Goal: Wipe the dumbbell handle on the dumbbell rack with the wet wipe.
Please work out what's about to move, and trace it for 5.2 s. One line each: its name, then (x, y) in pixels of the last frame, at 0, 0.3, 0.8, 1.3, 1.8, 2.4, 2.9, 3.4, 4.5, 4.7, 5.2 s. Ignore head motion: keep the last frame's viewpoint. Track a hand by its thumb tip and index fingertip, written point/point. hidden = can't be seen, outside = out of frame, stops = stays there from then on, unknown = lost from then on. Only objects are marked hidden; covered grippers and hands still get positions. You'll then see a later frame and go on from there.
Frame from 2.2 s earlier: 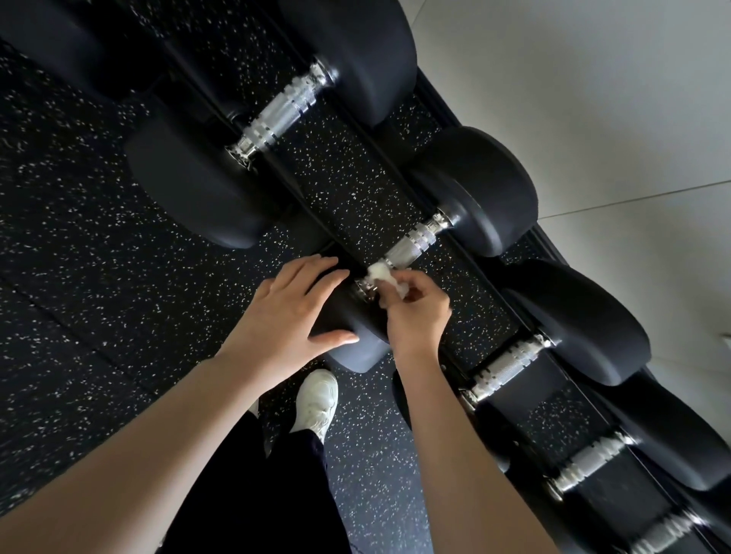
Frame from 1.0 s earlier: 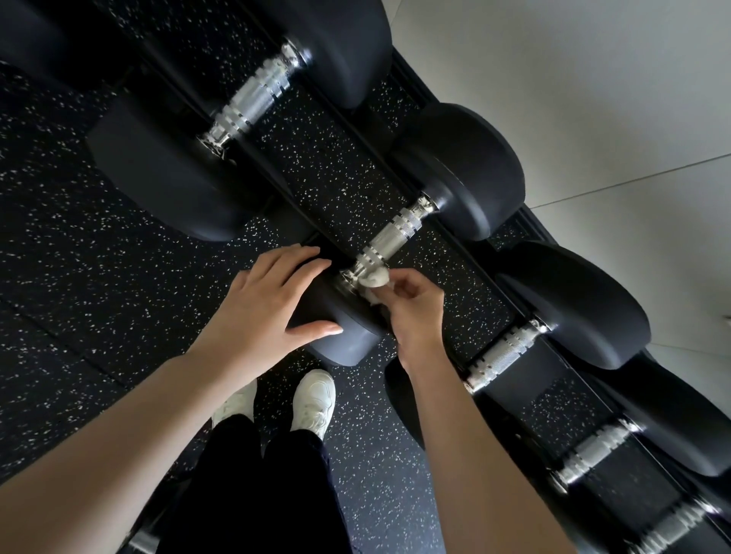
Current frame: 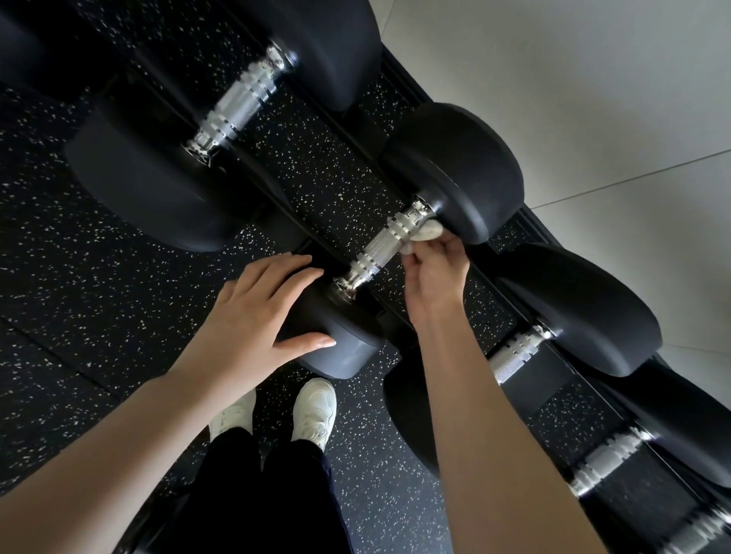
white wet wipe: (424, 233) (419, 239) (421, 236) (373, 286) (352, 274) (352, 257) (409, 201) (389, 214) (402, 241) (415, 227) (415, 233)
left hand: (332, 335)/(321, 273) (332, 336)/(321, 272) (332, 336)/(321, 272) (332, 335)/(321, 272) (328, 336)/(320, 273) (323, 349)/(315, 270) (323, 347)/(316, 268) stops
right hand: (404, 242)/(422, 227) (396, 249)/(416, 235) (400, 243)/(419, 229) (361, 294)/(375, 286) (347, 280)/(352, 271) (348, 257)/(355, 249) (408, 193)/(415, 193) (384, 206)/(392, 202) (397, 239)/(405, 237) (407, 229)/(414, 228) (411, 228)/(418, 227)

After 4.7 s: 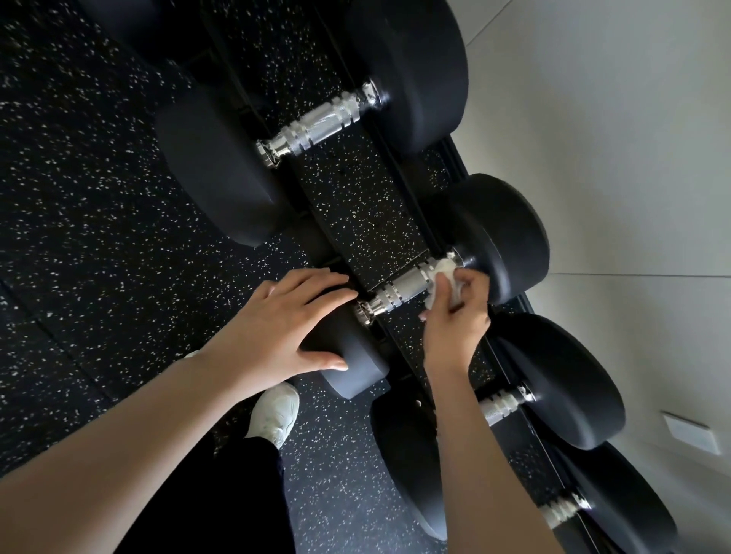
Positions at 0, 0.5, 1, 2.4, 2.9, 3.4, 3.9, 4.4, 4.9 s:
white wet wipe: (445, 275) (443, 280) (440, 287) (369, 103) (297, 142) (290, 166) (373, 117) (295, 167) (318, 154)
left hand: (345, 362)/(353, 291) (349, 363)/(355, 290) (349, 363)/(354, 287) (227, 184)/(246, 119) (226, 183)/(245, 116) (225, 180)/(244, 116) (227, 173)/(244, 118) (224, 171)/(247, 117) (225, 185)/(245, 118)
right hand: (438, 276)/(444, 276) (441, 275)/(446, 276) (441, 282)/(442, 286) (370, 97)/(376, 109) (293, 142)/(299, 142) (290, 168)/(294, 162) (366, 123)/(377, 118) (278, 174)/(290, 164) (304, 159)/(317, 148)

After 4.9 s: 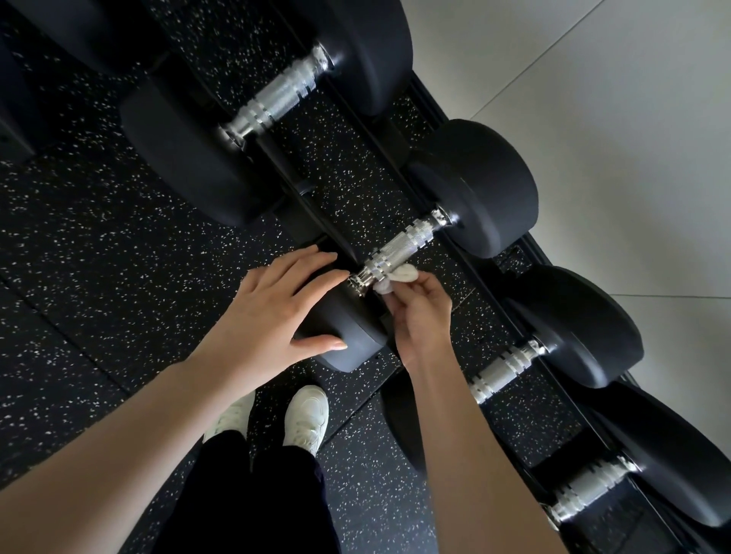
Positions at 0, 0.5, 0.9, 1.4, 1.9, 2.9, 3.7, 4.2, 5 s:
white wet wipe: (399, 275) (433, 250) (409, 265) (358, 268) (393, 227) (362, 265) (432, 212) (442, 231) (402, 200)
left hand: (338, 341)/(343, 274) (342, 341)/(344, 275) (342, 338)/(344, 273) (342, 343)/(346, 270) (342, 345)/(343, 274) (343, 344)/(342, 272) (343, 336)/(345, 272) (341, 338)/(346, 274) (278, 275)/(265, 194)
right hand: (386, 281)/(398, 271) (415, 254)/(426, 242) (404, 270)/(412, 262) (352, 268)/(354, 261) (389, 229)/(396, 228) (345, 260)/(347, 259) (434, 215)/(438, 211) (442, 229)/(444, 234) (393, 200)/(401, 201)

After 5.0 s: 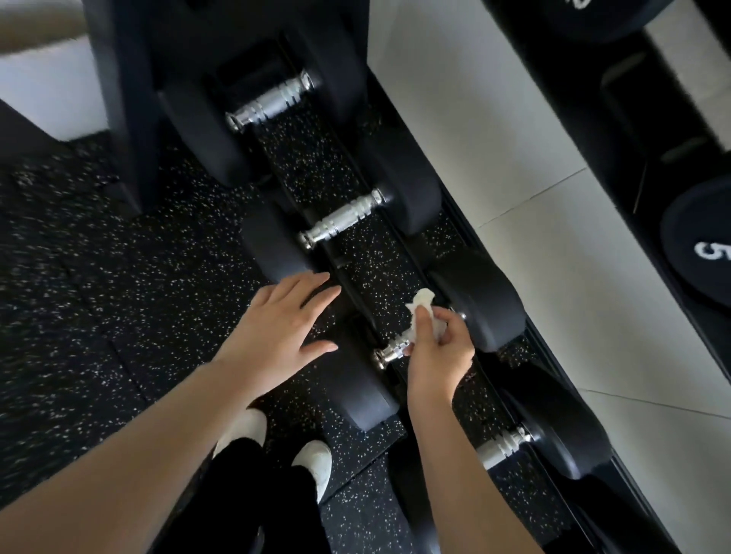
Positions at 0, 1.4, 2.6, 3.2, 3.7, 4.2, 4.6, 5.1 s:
white wet wipe: (424, 307) (327, 236) (365, 220) (382, 212) (343, 236) (341, 236) (326, 240) (316, 225)
left hand: (332, 349)/(331, 291) (287, 257)/(283, 205) (286, 261)/(287, 209) stops
right hand: (418, 306)/(423, 308) (324, 233)/(329, 234) (357, 226)/(363, 223) (368, 215)/(377, 210) (332, 243)/(340, 234) (331, 244)/(339, 236) (325, 245)/(327, 239) (306, 224)/(313, 220)

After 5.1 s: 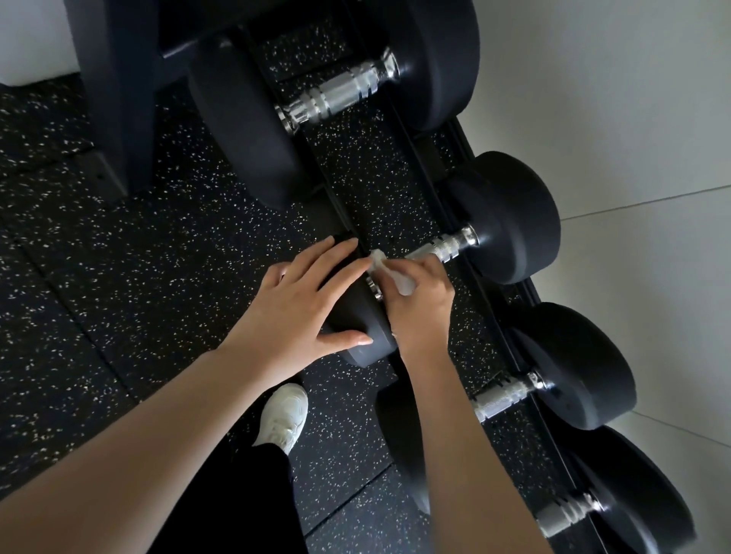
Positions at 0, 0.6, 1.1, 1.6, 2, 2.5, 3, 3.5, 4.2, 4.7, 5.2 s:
white wet wipe: (388, 270) (431, 233) (466, 237) (425, 238) (390, 256) (451, 222) (388, 267) (398, 260) (439, 265) (431, 213) (365, 108)
left hand: (370, 335)/(366, 259) (368, 332)/(365, 259) (369, 332)/(365, 258) (368, 334)/(365, 257) (369, 333)/(365, 258) (367, 333)/(366, 258) (367, 333)/(365, 258) (370, 332)/(364, 259) (372, 335)/(366, 259) (314, 236)/(302, 157) (266, 151)/(261, 86)
right hand: (376, 268)/(384, 262) (429, 230)/(435, 230) (468, 238)/(469, 242) (424, 233)/(425, 229) (382, 251)/(384, 251) (456, 218)/(457, 217) (373, 261)/(369, 264) (397, 259)/(400, 251) (443, 267)/(444, 264) (437, 216)/(437, 214) (371, 104)/(377, 105)

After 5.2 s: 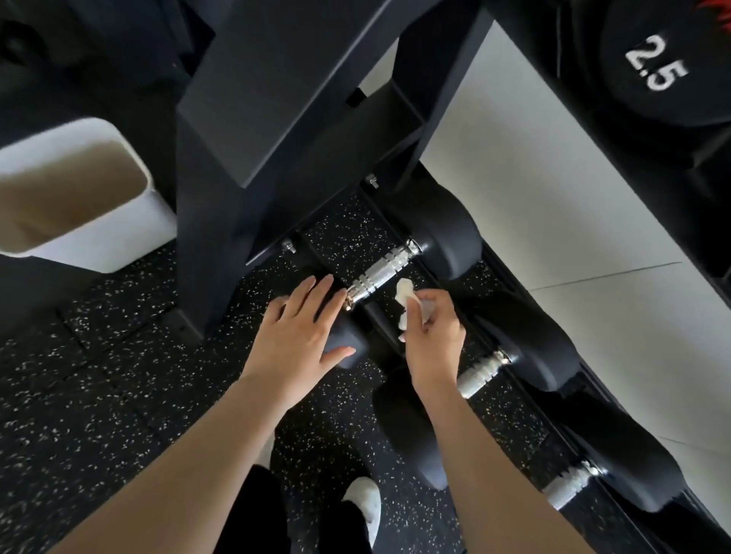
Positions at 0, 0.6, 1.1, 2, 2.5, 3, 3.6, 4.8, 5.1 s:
white wet wipe: (409, 299) (401, 251) (369, 271) (381, 283) (370, 301) (416, 261) (408, 245) (353, 282) (372, 258)
left hand: (347, 349)/(332, 296) (342, 338)/(331, 283) stops
right hand: (413, 298)/(416, 295) (405, 252)/(409, 250) (369, 272)/(372, 272) (380, 285)/(384, 283) (367, 304)/(372, 298) (406, 266)/(417, 264) (401, 247)/(409, 245) (336, 279)/(337, 283) (367, 258)/(370, 249)

